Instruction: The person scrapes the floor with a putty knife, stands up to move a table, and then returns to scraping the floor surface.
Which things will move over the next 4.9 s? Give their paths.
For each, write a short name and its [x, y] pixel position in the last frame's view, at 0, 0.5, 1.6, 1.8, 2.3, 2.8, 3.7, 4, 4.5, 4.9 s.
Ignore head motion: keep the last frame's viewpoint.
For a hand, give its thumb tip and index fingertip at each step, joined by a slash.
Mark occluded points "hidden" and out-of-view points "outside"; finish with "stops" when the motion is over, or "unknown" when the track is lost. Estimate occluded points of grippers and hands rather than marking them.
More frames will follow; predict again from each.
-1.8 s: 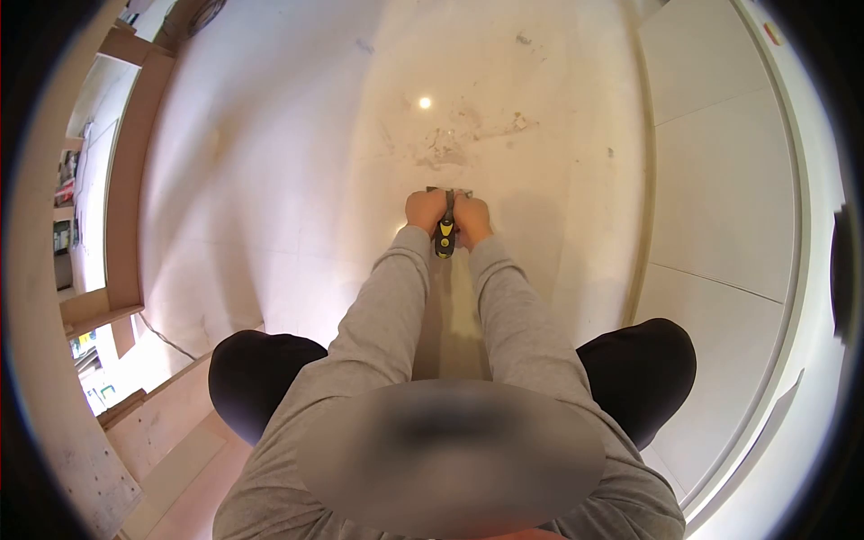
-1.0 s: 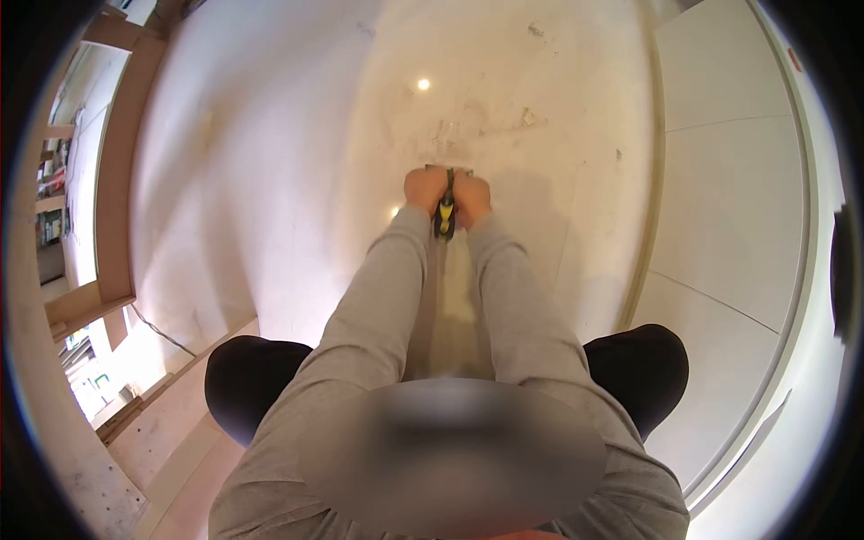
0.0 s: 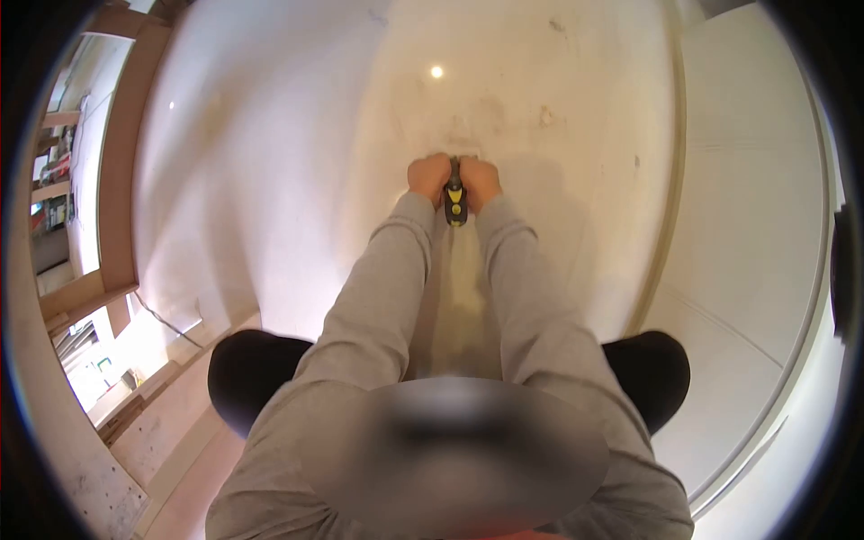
putty knife with black and yellow handle: [455, 188] [441, 206] [411, 224] [397, 172] [393, 163] [355, 159] [384, 146] [380, 137] [404, 161] [423, 189]
left hand: [445, 165]/[442, 169] [437, 167]/[433, 171] [396, 183]/[407, 192] [384, 145]/[389, 157] [390, 137]/[388, 149] [349, 138]/[351, 148] [377, 121]/[375, 128] [369, 111]/[368, 123] [398, 133]/[393, 144] [411, 153]/[408, 165]
right hand: [452, 171]/[460, 175] [453, 169]/[457, 181] [415, 173]/[419, 193] [402, 140]/[408, 156] [399, 138]/[409, 147] [366, 123]/[372, 141] [394, 113]/[384, 129] [382, 111]/[380, 126] [416, 129]/[408, 147] [434, 151]/[424, 167]

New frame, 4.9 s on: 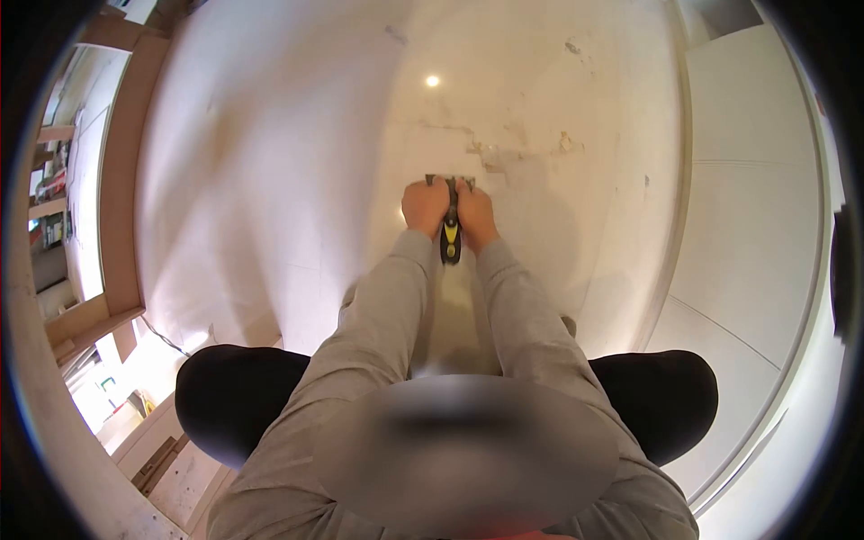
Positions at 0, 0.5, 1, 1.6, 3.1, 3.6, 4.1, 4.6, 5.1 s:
putty knife with black and yellow handle: [451, 216] [475, 210] [473, 181] [474, 174] [516, 207] [501, 250] [507, 231] [512, 173] [506, 171]
left hand: [439, 180]/[434, 191] [469, 171]/[459, 180] [465, 161]/[458, 171] [461, 139]/[455, 150] [502, 178]/[496, 192] [492, 209]/[483, 221] [494, 190]/[485, 202] [503, 147]/[501, 162] [499, 141]/[498, 156]
right hand: [463, 178]/[451, 194] [485, 174]/[479, 184] [474, 162]/[476, 169] [473, 154]/[471, 154] [514, 178]/[511, 198] [506, 213]/[510, 222] [510, 194]/[512, 205] [512, 154]/[512, 163] [506, 141]/[509, 154]

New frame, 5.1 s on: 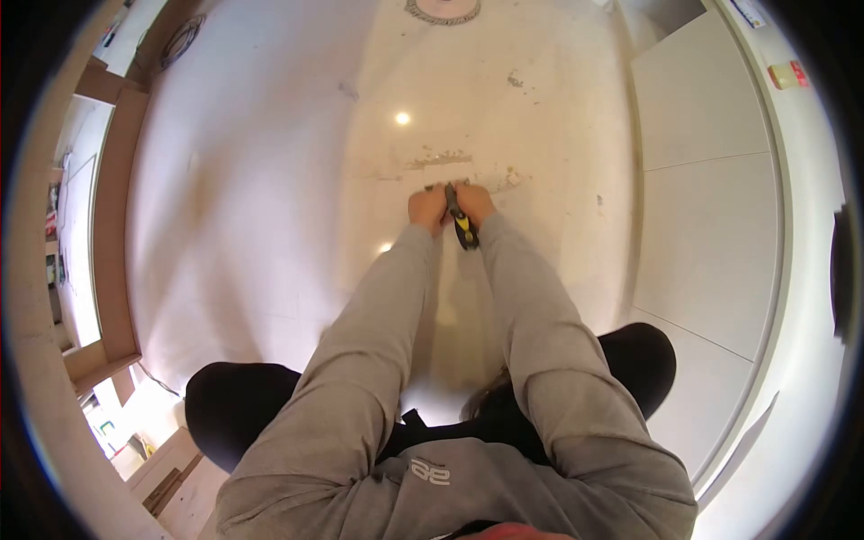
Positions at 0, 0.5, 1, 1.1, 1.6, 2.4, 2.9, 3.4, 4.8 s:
putty knife with black and yellow handle: [456, 213] [502, 259] [505, 252] [508, 240] [506, 250] [536, 210] [570, 281] [591, 330] [519, 175]
left hand: [446, 186]/[447, 200] [489, 225]/[484, 240] [489, 213]/[484, 229] [488, 207]/[483, 223] [487, 208]/[482, 223] [511, 191]/[523, 202] [563, 265]/[559, 280] [536, 282]/[524, 293] [492, 279]/[485, 295]
right hand: [454, 184]/[459, 196] [504, 226]/[502, 233] [504, 219]/[505, 224] [503, 211]/[505, 216] [505, 214]/[507, 217] [521, 182]/[523, 196] [575, 290]/[576, 295] [587, 339]/[592, 325] [519, 186]/[516, 168]

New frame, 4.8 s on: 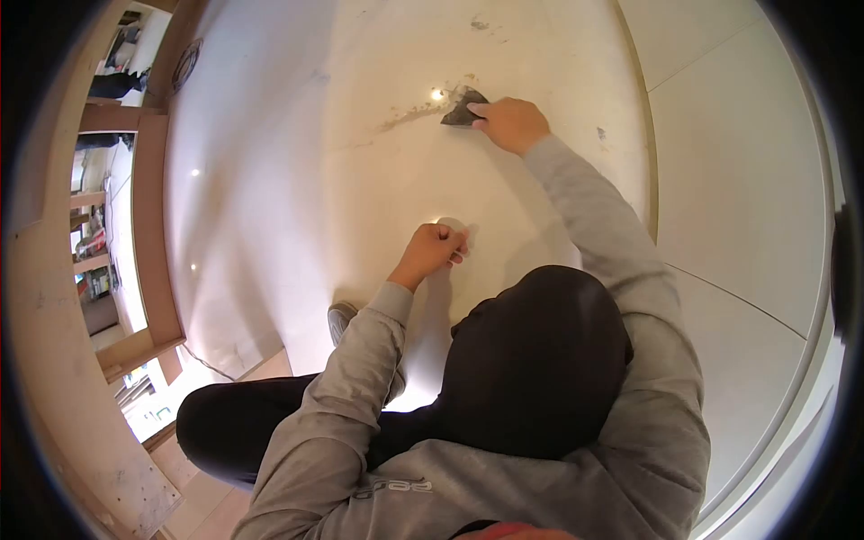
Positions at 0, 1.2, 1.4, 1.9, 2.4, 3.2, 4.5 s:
putty knife with black and yellow handle: [482, 113] [590, 290] [591, 289] [590, 284] [599, 265] [593, 251] [574, 258]
left hand: [467, 231]/[463, 249] [590, 261]/[580, 273] [599, 255]/[588, 266] [602, 248]/[588, 260] [612, 229]/[595, 238] [606, 217]/[593, 228] [593, 223]/[578, 225]
right hand: [483, 124]/[480, 107] [603, 283]/[595, 288] [610, 278]/[593, 282] [611, 261]/[595, 265] [616, 243]/[599, 243] [608, 234]/[592, 236] [603, 229]/[587, 231]

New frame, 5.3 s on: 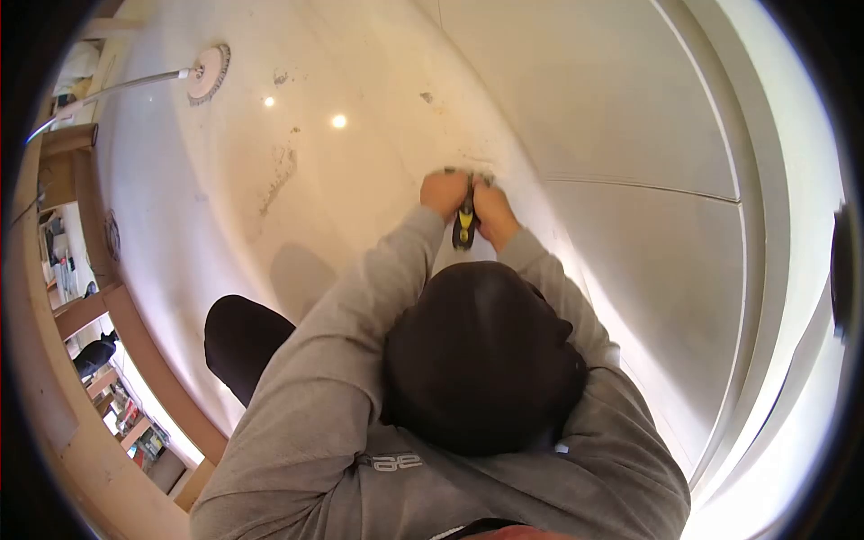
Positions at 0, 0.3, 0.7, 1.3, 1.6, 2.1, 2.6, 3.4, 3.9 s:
putty knife with black and yellow handle: [467, 207] [464, 221] [462, 200] [477, 251] [531, 260] [544, 246] [554, 283] [549, 267] [549, 267]
left hand: [457, 169]/[458, 183] [458, 180]/[452, 190] [458, 166]/[450, 177] [471, 212]/[471, 230] [515, 234]/[515, 255] [486, 265]/[481, 269] [477, 277]/[474, 276] [535, 270]/[553, 255] [543, 267]/[557, 252]
right hand: [472, 172]/[461, 184] [472, 177]/[461, 189] [471, 166]/[460, 177] [484, 233]/[479, 236] [536, 275]/[551, 258] [544, 266]/[549, 245] [551, 296]/[554, 274] [538, 283]/[555, 264] [540, 277]/[551, 260]

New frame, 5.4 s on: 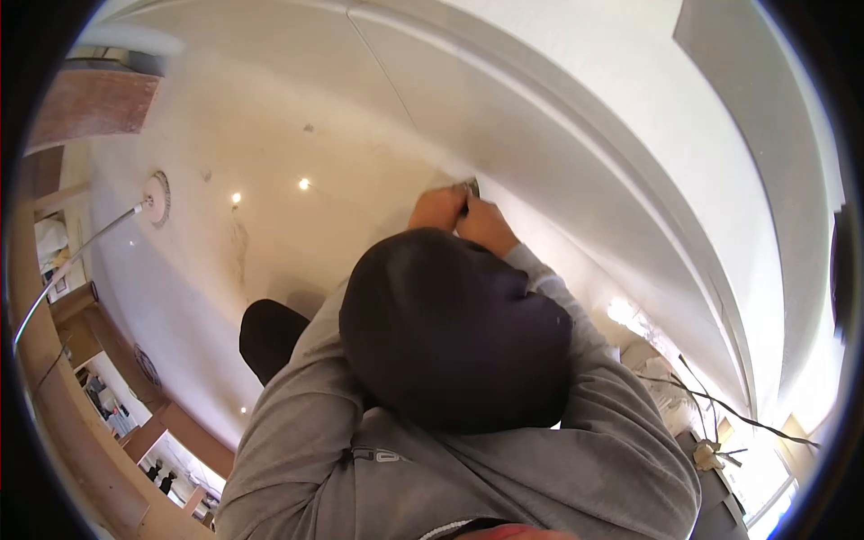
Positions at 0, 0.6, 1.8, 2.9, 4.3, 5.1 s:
putty knife with black and yellow handle: [466, 202] [468, 198] [475, 202] [460, 189] [370, 154] [308, 183]
left hand: [464, 203]/[465, 193] [464, 195]/[462, 186] [468, 199]/[468, 187] [452, 185]/[451, 177] [202, 284]/[199, 276] [186, 293]/[187, 290]
right hand: [460, 215]/[466, 198] [462, 207]/[465, 195] [468, 213]/[472, 185] [452, 197]/[456, 171] [365, 171]/[352, 138] [322, 194]/[286, 164]

